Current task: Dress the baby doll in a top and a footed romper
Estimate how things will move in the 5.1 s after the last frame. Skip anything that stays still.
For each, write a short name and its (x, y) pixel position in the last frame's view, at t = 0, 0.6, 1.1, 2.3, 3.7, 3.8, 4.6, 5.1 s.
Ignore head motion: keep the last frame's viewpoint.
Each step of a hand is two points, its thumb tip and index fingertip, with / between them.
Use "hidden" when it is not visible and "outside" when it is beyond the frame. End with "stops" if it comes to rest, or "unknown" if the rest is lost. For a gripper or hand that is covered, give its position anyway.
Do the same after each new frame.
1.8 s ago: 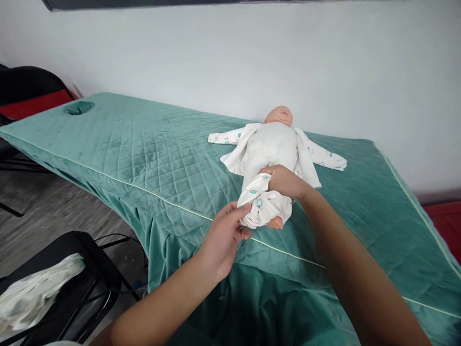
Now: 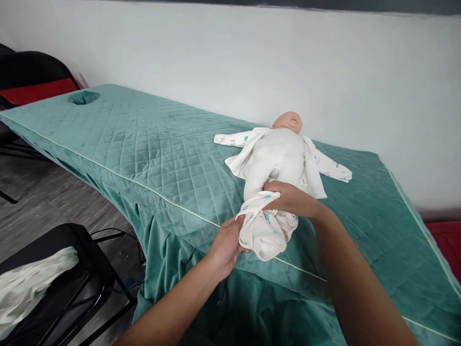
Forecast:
white patterned baby pants: (265, 227) (265, 210) (267, 201) (266, 202) (268, 208) (267, 205) (268, 192) (267, 197)
left hand: (250, 212)/(253, 226) (250, 194)/(250, 201) (250, 170)/(242, 183) (253, 173)/(253, 175) (251, 191)/(246, 188) (252, 181)/(246, 180) (253, 160)/(250, 160) (269, 166)/(264, 166)
right hand: (261, 206)/(265, 203) (266, 199)/(260, 191) (266, 186)/(262, 184) (290, 194)/(296, 197) (296, 202)/(294, 205) (296, 198)/(294, 201) (297, 169)/(296, 177) (294, 171)/(291, 176)

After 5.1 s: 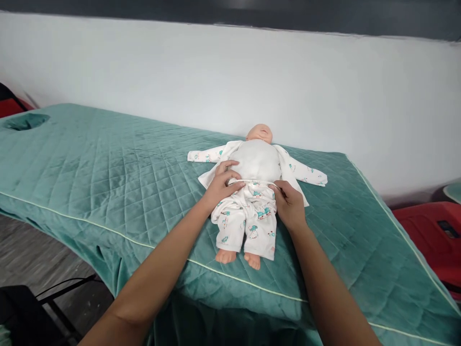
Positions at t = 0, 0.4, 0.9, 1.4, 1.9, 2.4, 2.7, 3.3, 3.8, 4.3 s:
white patterned baby pants: (247, 216) (243, 211) (243, 213) (246, 212) (249, 213) stops
left hand: (245, 183)/(241, 182) (230, 171)/(224, 175) (230, 179)/(231, 176) (229, 181)/(229, 178) (231, 186)/(231, 178) (239, 190)/(243, 187) (238, 189)/(243, 187) (236, 178)/(235, 173) (239, 159)/(233, 162) (237, 164)/(232, 166)
right hand: (270, 185)/(269, 190) (269, 187)/(273, 194) (270, 206)/(270, 203) (273, 198)/(278, 198) (278, 191)/(282, 192) (269, 196)/(275, 189) (277, 187)/(277, 186) (275, 191)/(278, 189) (272, 170)/(278, 174) (276, 174)/(279, 177)

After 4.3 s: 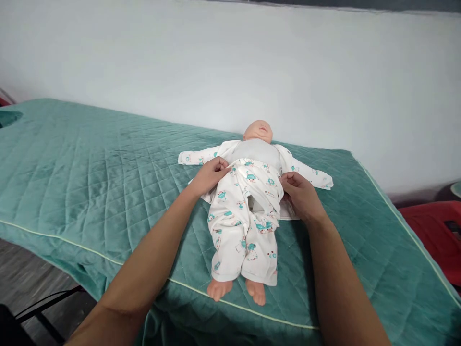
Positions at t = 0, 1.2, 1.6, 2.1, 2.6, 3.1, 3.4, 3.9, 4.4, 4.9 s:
left hand: (233, 168)/(227, 170) (228, 182)/(231, 167) (228, 176)/(229, 171) (231, 185)/(241, 172) (240, 168)/(244, 166) (241, 173)/(244, 164) (239, 171)/(243, 165) (227, 164)/(229, 164) (241, 168)/(240, 164) (243, 156)/(235, 160)
right hand: (277, 179)/(280, 181) (271, 187)/(275, 180) (270, 187)/(276, 183) (267, 184)/(273, 177) (270, 179)/(274, 175) (266, 181)/(272, 174) (269, 179)/(270, 175) (280, 176)/(281, 173) (270, 177)/(274, 175) (268, 170)/(275, 181)

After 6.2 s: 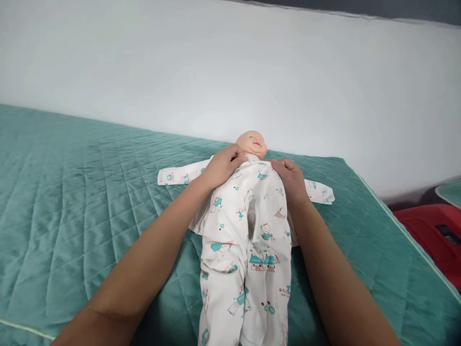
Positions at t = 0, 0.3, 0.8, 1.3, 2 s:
white patterned baby pants: (248, 245) (248, 244) (245, 242) (244, 239) (242, 236)
left hand: (246, 156)/(240, 161) (237, 166)/(233, 171) (235, 157)/(231, 163) (237, 156)/(233, 160) (225, 170)/(234, 165)
right hand: (271, 160)/(282, 173) (270, 163)/(275, 175) (266, 166)/(273, 178) (271, 164)/(277, 173) (271, 174)/(263, 164)

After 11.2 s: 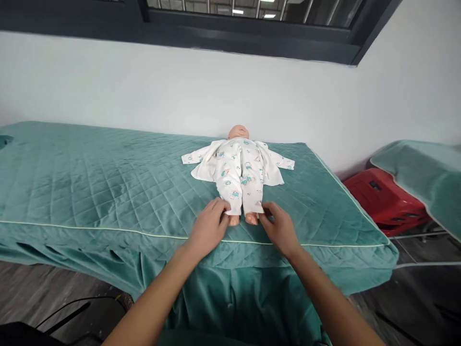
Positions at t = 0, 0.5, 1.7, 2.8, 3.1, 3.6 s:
left hand: (226, 212)/(231, 214) (218, 226)/(220, 223) (222, 227)/(221, 225) (242, 219)/(246, 218) (231, 216)/(236, 214) (231, 141)/(233, 141)
right hand: (259, 212)/(259, 212) (264, 222)/(263, 216) (238, 225)/(234, 221) (261, 227)/(259, 225) (275, 227)/(268, 226) (257, 143)/(256, 140)

